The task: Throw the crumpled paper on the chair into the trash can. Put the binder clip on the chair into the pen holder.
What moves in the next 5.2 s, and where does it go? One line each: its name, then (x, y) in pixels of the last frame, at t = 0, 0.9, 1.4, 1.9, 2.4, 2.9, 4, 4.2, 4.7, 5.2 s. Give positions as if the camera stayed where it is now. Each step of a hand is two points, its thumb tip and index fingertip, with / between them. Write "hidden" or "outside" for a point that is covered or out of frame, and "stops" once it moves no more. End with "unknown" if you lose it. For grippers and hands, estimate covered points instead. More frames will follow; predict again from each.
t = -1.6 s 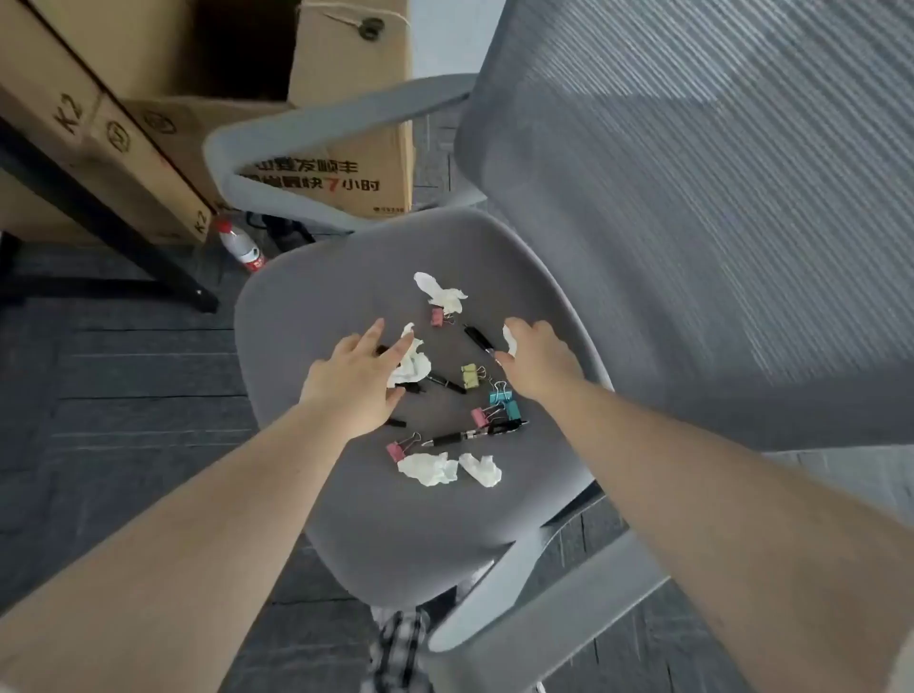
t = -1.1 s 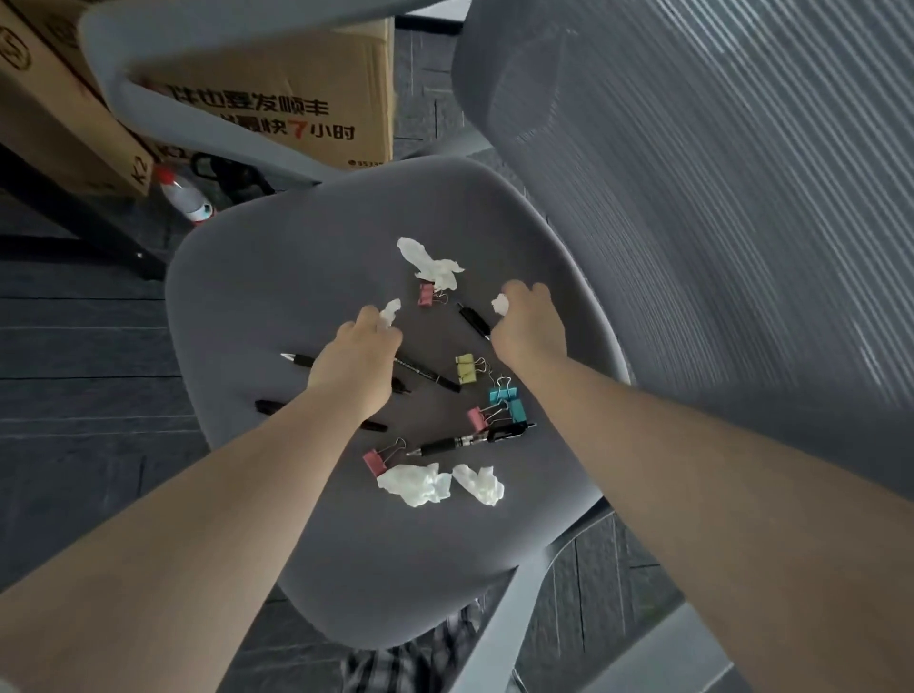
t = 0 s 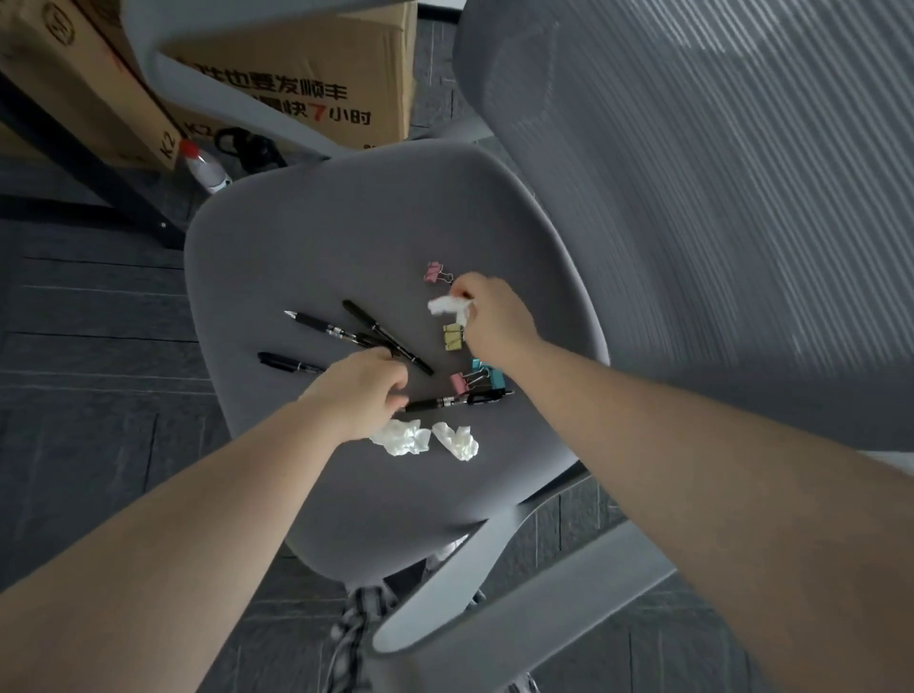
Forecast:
crumpled white paper: (450, 307) (421, 414) (173, 520) outside outside outside hidden hidden hidden hidden
crumpled white paper: (403, 437) (396, 435) (171, 548) outside outside outside hidden hidden hidden hidden
left hand: (400, 391)/(394, 388) (386, 430)/(383, 407) (147, 564)/(144, 549) outside outside outside outside outside outside outside
right hand: (472, 310)/(455, 301) (437, 415)/(434, 407) (223, 488)/(211, 477) outside outside outside outside outside outside (124, 654)/(149, 503)

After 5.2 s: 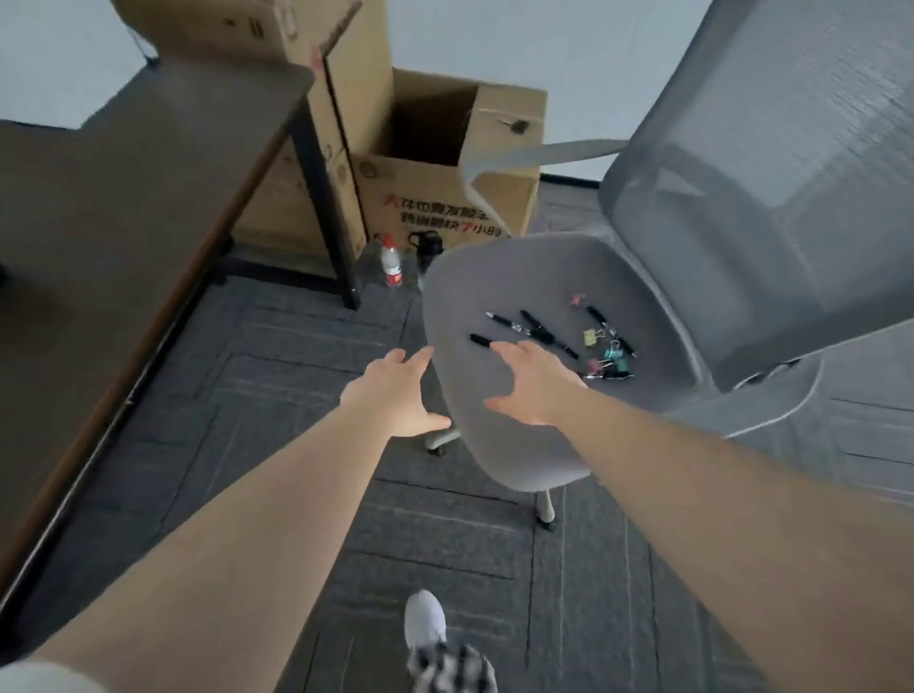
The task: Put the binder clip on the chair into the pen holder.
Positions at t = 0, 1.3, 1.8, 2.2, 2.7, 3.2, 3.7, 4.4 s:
pink binder clip: (577, 300) (577, 300) (577, 300) (577, 300) (577, 300) (569, 307) (562, 313) (494, 234)
pink binder clip: (594, 364) (594, 364) (594, 364) (594, 364) (587, 351) (581, 339) (579, 335) (538, 233)
left hand: (450, 422)/(430, 342) (536, 376)/(546, 362) (553, 359)/(559, 349) (553, 346)/(552, 334) (565, 309)/(558, 302) (577, 310)/(573, 307) (561, 310)/(551, 308) (493, 233)/(487, 233)
right hand: (485, 399)/(494, 339) (618, 367)/(603, 350) (610, 369)/(596, 352) (607, 362)/(598, 350) (604, 332)/(605, 329) (592, 339)/(589, 335) (587, 337)/(586, 335) (544, 239)/(552, 233)

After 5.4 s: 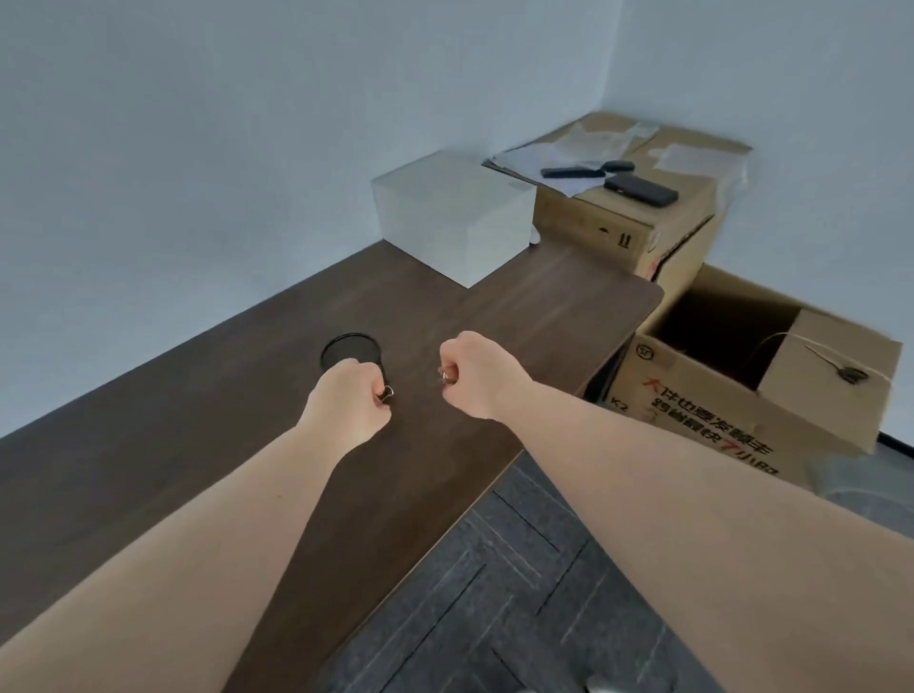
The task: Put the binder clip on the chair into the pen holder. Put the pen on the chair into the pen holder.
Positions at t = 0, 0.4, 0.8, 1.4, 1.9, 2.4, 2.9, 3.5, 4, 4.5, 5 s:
pink binder clip: (387, 393) (344, 343) hidden hidden hidden hidden hidden hidden hidden hidden hidden
pink binder clip: (444, 374) (359, 329) hidden hidden hidden hidden hidden hidden hidden hidden hidden
black capped pen: outside outside outside outside outside outside outside outside outside (716, 651) (740, 643)
left hand: (370, 395)/(374, 393) (332, 344)/(334, 344) (331, 351)/(329, 350) (343, 354)/(338, 359) (342, 355)/(338, 349) (460, 377)/(459, 348) (769, 642)/(782, 565) outside outside outside outside
right hand: (449, 378)/(454, 379) (367, 328)/(363, 325) (345, 337)/(336, 331) (355, 359)/(344, 343) (358, 347)/(347, 339) (510, 389)/(500, 355) (822, 678)/(832, 602) outside outside outside outside

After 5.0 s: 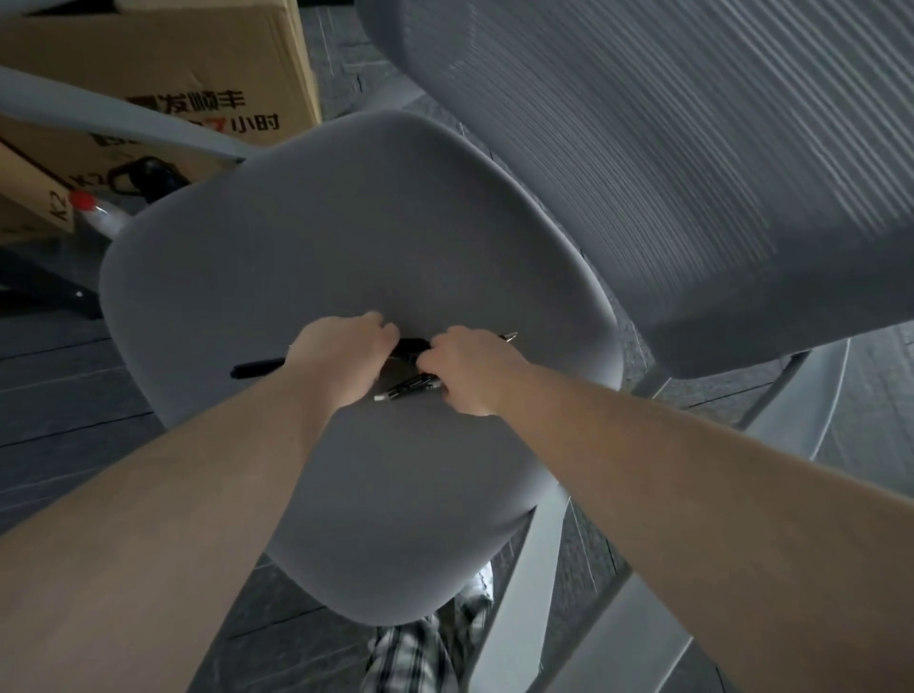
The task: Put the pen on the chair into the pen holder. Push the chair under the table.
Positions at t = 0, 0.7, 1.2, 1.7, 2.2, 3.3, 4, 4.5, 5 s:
black click pen: (354, 315) (300, 255) hidden hidden hidden hidden hidden hidden hidden
black capped pen: (260, 369) (67, 346) hidden hidden hidden hidden hidden hidden hidden
black click pen: (500, 339) (355, 302) hidden hidden hidden hidden hidden hidden hidden
black click pen: (408, 387) (290, 308) hidden hidden hidden hidden hidden hidden hidden
left hand: (372, 349)/(375, 339) (244, 281)/(240, 277) unknown
right hand: (444, 376)/(425, 364) (397, 312)/(378, 301) unknown

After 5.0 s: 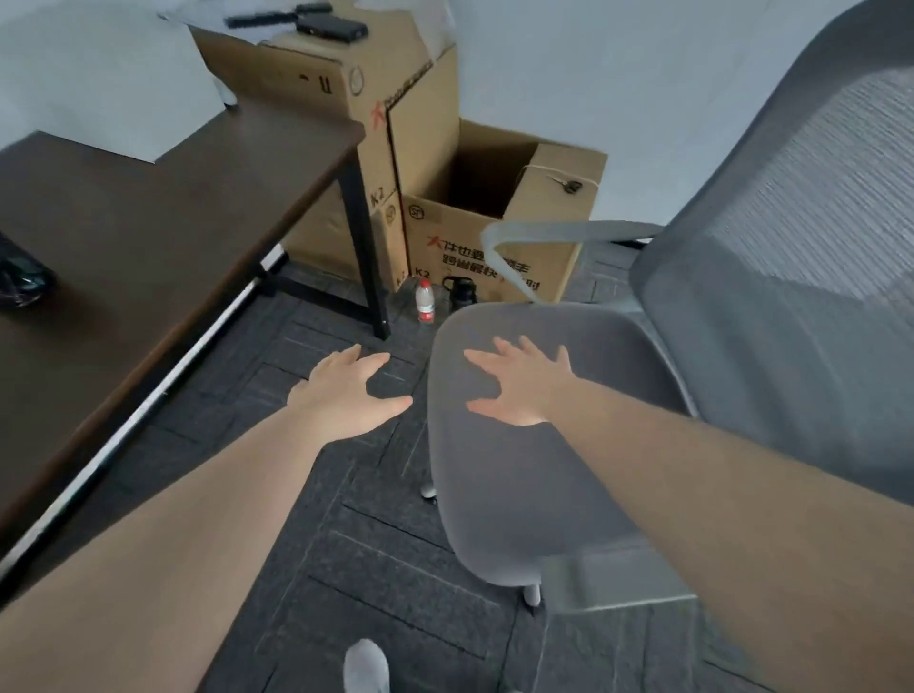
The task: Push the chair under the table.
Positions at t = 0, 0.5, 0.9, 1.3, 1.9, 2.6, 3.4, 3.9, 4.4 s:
gray office chair: (564, 436) (564, 436) (564, 436) (564, 436) (575, 420) (418, 480) (285, 494) (252, 487) (238, 483)
left hand: (413, 394)/(387, 348) (664, 553)/(621, 464) (788, 678)/(744, 541) (754, 630)/(736, 529) (652, 587)/(680, 530) outside/(451, 653) outside outside/(120, 687) outside
right hand: (466, 399)/(464, 346) (687, 515)/(681, 446) (880, 624)/(863, 549) (913, 555)/outside outside (645, 673)/(689, 661) outside outside outside

